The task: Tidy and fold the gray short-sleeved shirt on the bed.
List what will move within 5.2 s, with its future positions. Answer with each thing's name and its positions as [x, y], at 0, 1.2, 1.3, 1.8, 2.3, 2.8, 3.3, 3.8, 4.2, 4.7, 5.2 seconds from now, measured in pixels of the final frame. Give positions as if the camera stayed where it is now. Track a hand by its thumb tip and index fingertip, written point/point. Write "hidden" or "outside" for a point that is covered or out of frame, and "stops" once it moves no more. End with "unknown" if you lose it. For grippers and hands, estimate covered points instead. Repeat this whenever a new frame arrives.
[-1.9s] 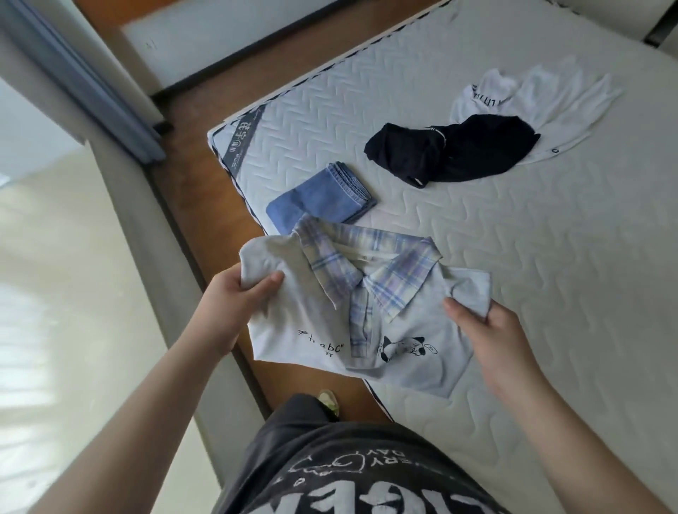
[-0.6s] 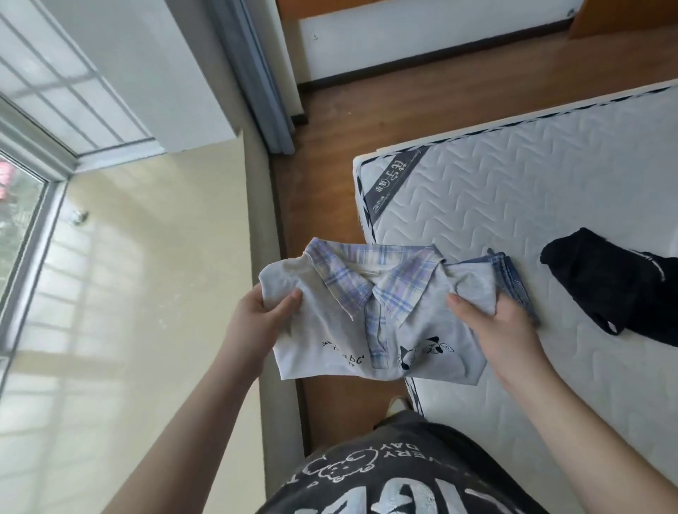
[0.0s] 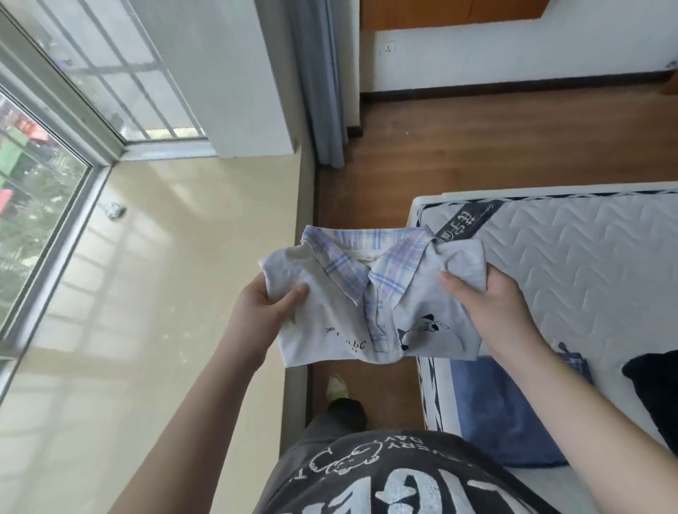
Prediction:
gray short-sleeved shirt with plaid collar: [375, 299] [388, 76] [393, 67] [440, 29] [506, 54] [562, 87] [567, 120] [512, 160] [498, 195] [484, 247] [477, 257]
left hand: [306, 287]/[303, 276] [356, 42]/[354, 46] [365, 34]/[363, 36] [427, 2]/outside [520, 20]/[531, 19] [588, 69]/[602, 65] [605, 113]/[611, 119] [551, 161]/[553, 164] [545, 197]/[548, 201] [537, 269]/[535, 277] [536, 303]/[537, 307]
right hand: [440, 271]/[441, 267] [426, 54]/[429, 60] [429, 46]/[432, 53] [466, 23]/[470, 13] [528, 57]/[535, 59] [571, 95]/[578, 98] [543, 123]/[545, 127] [480, 156]/[483, 161] [467, 198]/[470, 206] [452, 264]/[456, 269] [451, 297]/[447, 302]

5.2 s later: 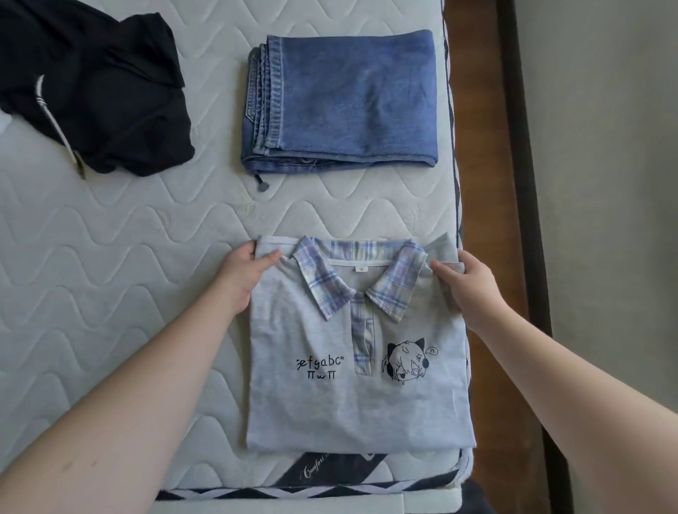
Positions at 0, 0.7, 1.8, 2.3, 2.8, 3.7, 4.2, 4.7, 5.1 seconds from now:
gray short-sleeved shirt with plaid collar: [360, 348] [357, 301] stops
left hand: [281, 255]/[281, 248] [274, 202]/[261, 193] [282, 224]/[276, 224] [281, 232]/[273, 229] [276, 227]/[270, 224] [323, 282]/[309, 245] [309, 363]/[293, 329] [255, 351]/[245, 362] [255, 374]/[235, 352]
right hand: [429, 261]/[432, 256] [437, 204]/[451, 203] [424, 222]/[434, 220] [441, 220]/[439, 218] [445, 205]/[445, 208] [384, 291]/[390, 256] [418, 350]/[441, 310] [437, 355]/[460, 345] [452, 380]/[471, 358]

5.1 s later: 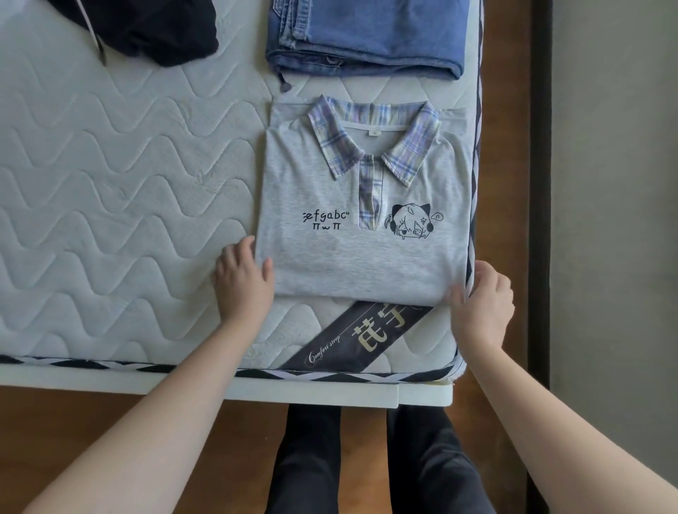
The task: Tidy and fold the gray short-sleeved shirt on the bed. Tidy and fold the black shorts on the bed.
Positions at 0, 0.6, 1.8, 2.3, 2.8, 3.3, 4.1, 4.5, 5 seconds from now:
left hand: [268, 265]/[250, 243] [309, 290]/[301, 255] unknown
right hand: [455, 284]/[476, 265] [397, 297]/[411, 258] unknown

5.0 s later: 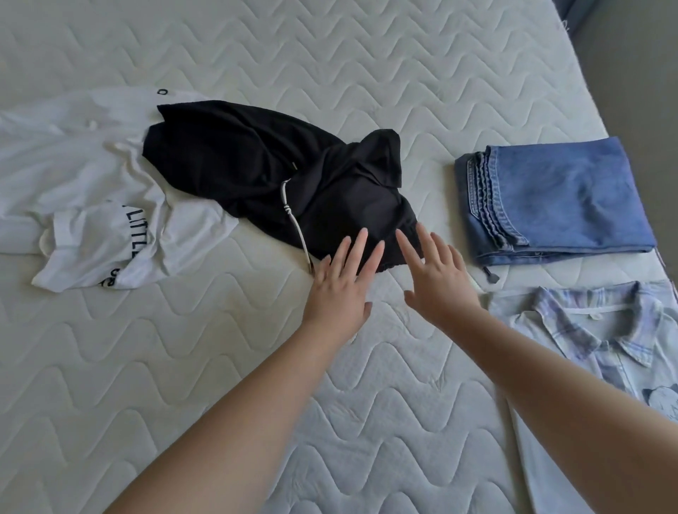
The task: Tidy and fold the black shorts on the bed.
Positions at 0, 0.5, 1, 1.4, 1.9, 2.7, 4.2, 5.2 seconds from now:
black drawstring shorts: [291, 180] [289, 181] [304, 217] [312, 335] outside hidden outside hidden
left hand: [369, 298]/[374, 241] [363, 260]/[368, 227] [353, 315]/[374, 296] [338, 445]/[359, 408] unknown
right hand: [407, 291]/[403, 230] [384, 255]/[385, 221] [406, 313]/[392, 288] [398, 456]/[409, 401] unknown

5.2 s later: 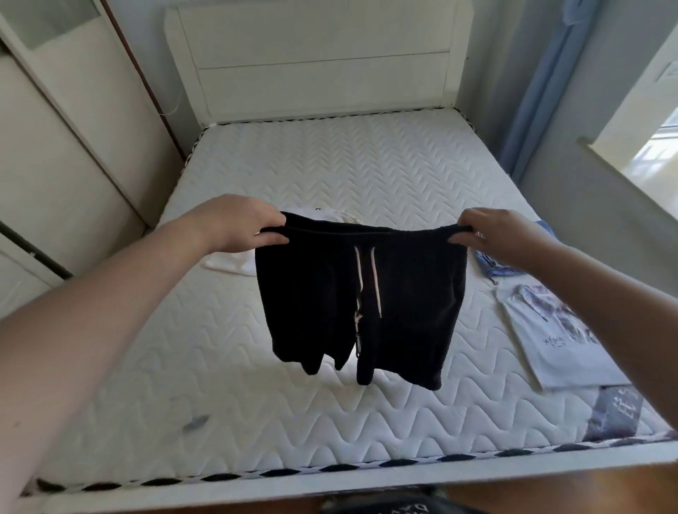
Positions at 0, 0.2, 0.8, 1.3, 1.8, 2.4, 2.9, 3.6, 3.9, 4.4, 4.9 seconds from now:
black drawstring shorts: [362, 299] [365, 297] [374, 278] [395, 264] [393, 265] [395, 280] [402, 286] [403, 300] [412, 293] [401, 294] [420, 308]
left hand: [285, 238]/[265, 239] [285, 232]/[264, 232] [291, 203]/[286, 166] [287, 178]/[293, 171] [288, 182]/[300, 162] [329, 189]/[339, 187] [392, 210]/[395, 204] [401, 209]/[407, 194] [400, 214]/[390, 194] [381, 230]/[384, 205] [413, 272]/[404, 198]
right hand: [449, 237]/[462, 234] [454, 243]/[470, 233] [487, 210]/[487, 206] [490, 173]/[513, 167] [500, 176]/[493, 177] [465, 185]/[456, 199] [427, 202]/[406, 211] [440, 202]/[397, 201] [456, 207]/[404, 205] [434, 226]/[438, 211] [406, 238]/[415, 227]

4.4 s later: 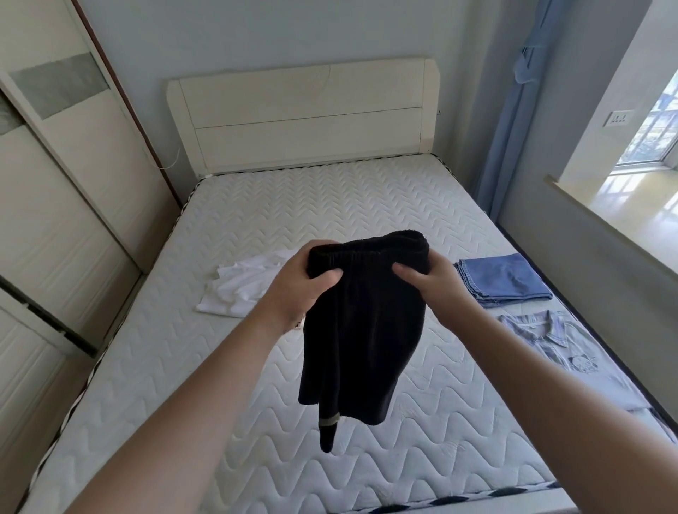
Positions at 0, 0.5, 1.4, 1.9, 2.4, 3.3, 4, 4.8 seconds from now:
black drawstring shorts: [363, 329] [382, 341] [374, 308] [377, 304] [391, 324] [450, 383] [322, 430] [269, 423]
left hand: [341, 272]/[344, 251] [373, 308]/[363, 243] [365, 255]/[385, 241] [365, 248]/[379, 234] [322, 298]/[329, 277] [355, 419]/[365, 399] [244, 480]/[247, 451] [188, 447]/[175, 432]
right hand: [391, 266]/[393, 254] [364, 278]/[374, 267] [433, 331]/[416, 347] [422, 337]/[399, 348] [460, 318]/[455, 304] [505, 345]/[502, 331] [366, 373]/[361, 361] [306, 373]/[302, 362]

